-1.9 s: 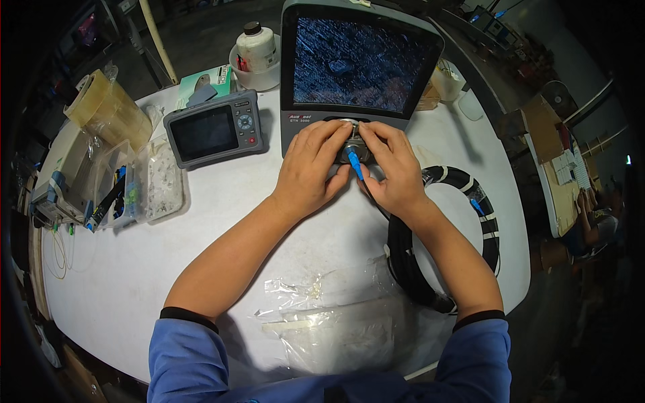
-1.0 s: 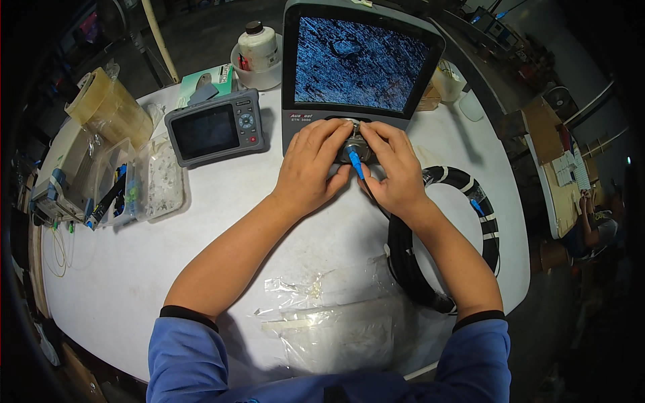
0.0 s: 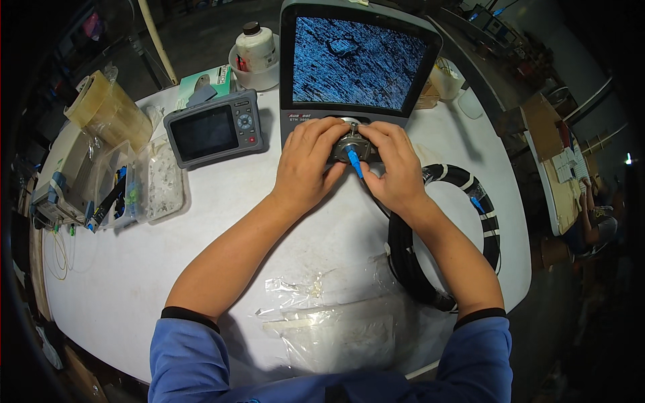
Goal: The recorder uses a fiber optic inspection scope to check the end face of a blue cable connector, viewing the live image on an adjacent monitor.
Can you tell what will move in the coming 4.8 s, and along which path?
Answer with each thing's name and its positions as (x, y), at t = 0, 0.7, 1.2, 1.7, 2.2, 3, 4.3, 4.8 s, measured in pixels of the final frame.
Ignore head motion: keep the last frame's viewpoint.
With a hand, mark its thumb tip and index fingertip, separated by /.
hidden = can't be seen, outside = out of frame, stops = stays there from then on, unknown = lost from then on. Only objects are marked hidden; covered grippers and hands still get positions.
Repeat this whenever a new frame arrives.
right hand: (363, 161)/(362, 128) (363, 167)/(359, 124) (365, 165)/(358, 126) (364, 164)/(356, 128) (376, 148)/(371, 128) (369, 155)/(364, 125) stops

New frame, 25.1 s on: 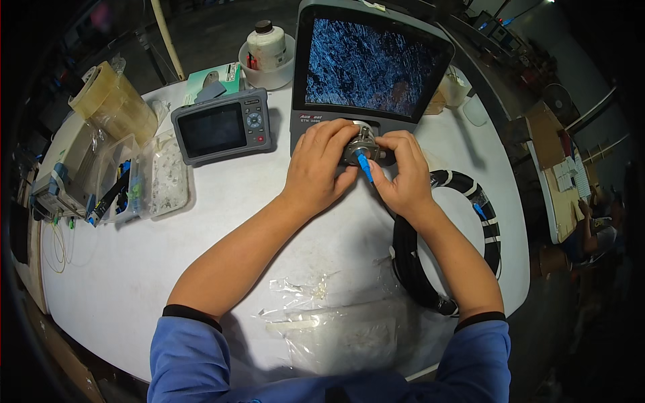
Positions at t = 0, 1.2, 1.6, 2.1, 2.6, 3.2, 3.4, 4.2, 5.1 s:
blue fiber optic connector on black cable: (364, 165) (364, 165) (364, 165) (364, 165) (364, 165) (364, 168) (367, 168) (363, 177) (338, 227)
left hand: (352, 168)/(355, 128) (348, 167)/(355, 129) (349, 166)/(352, 129) (346, 167)/(355, 127) (348, 168)/(350, 129) (350, 165)/(348, 130) (351, 165)/(348, 131) (353, 170)/(351, 130) (333, 232)/(334, 221)
right hand: (369, 164)/(380, 141) (370, 166)/(376, 135) (369, 166)/(375, 134) (367, 166)/(374, 135) (368, 167)/(376, 134) (366, 177)/(362, 163) (368, 177)/(363, 163) (362, 186)/(363, 174) (390, 233)/(391, 225)

